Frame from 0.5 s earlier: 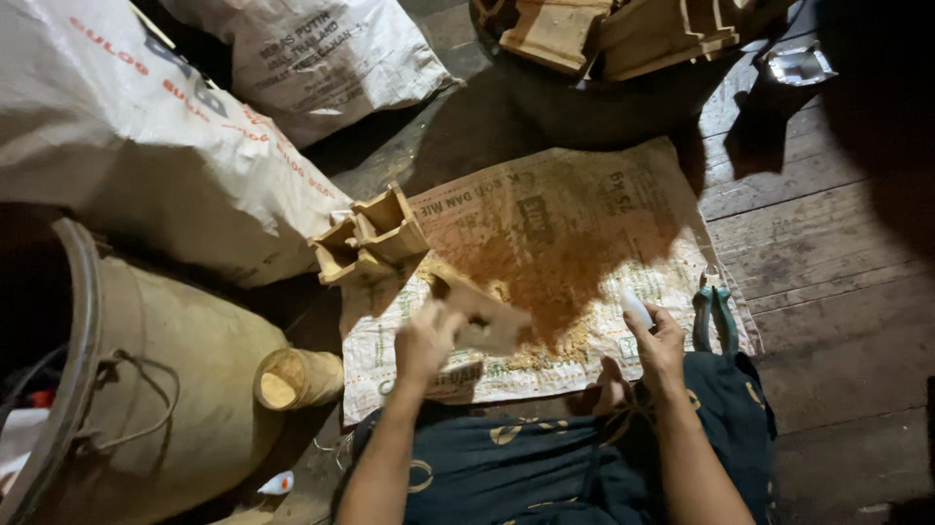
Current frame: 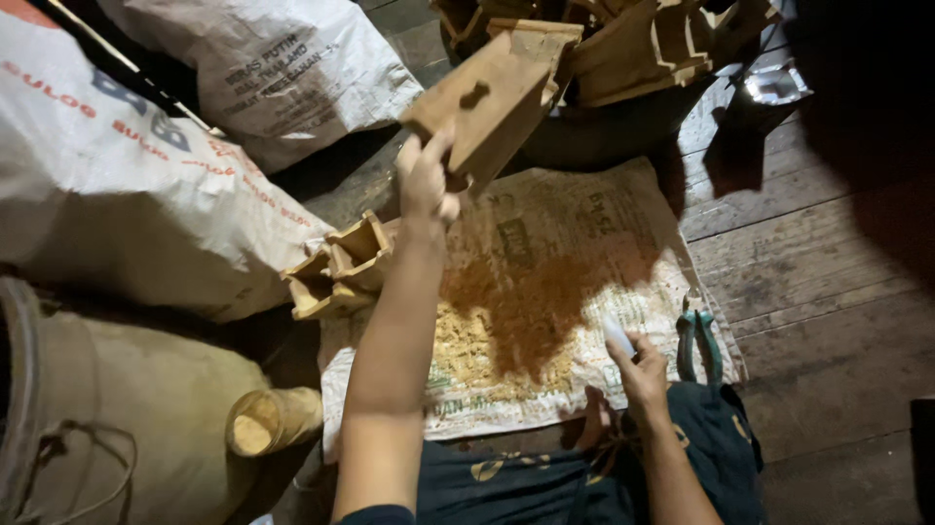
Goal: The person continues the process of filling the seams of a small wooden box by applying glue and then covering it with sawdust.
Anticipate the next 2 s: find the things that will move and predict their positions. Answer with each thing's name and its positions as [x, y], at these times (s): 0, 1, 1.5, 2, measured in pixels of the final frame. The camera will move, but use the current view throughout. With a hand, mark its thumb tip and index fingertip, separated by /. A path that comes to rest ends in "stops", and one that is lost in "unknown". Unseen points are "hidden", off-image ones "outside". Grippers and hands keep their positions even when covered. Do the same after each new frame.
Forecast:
small wooden box with a cut-out hole: [485, 105] [536, 39] stops
left hand: [455, 125]/[444, 119] [513, 216]/[515, 207] [422, 391]/[416, 375] [423, 375]/[419, 362]
right hand: [610, 339]/[617, 332] [608, 343]/[618, 338] [615, 346]/[634, 330] [623, 203]/[628, 190]

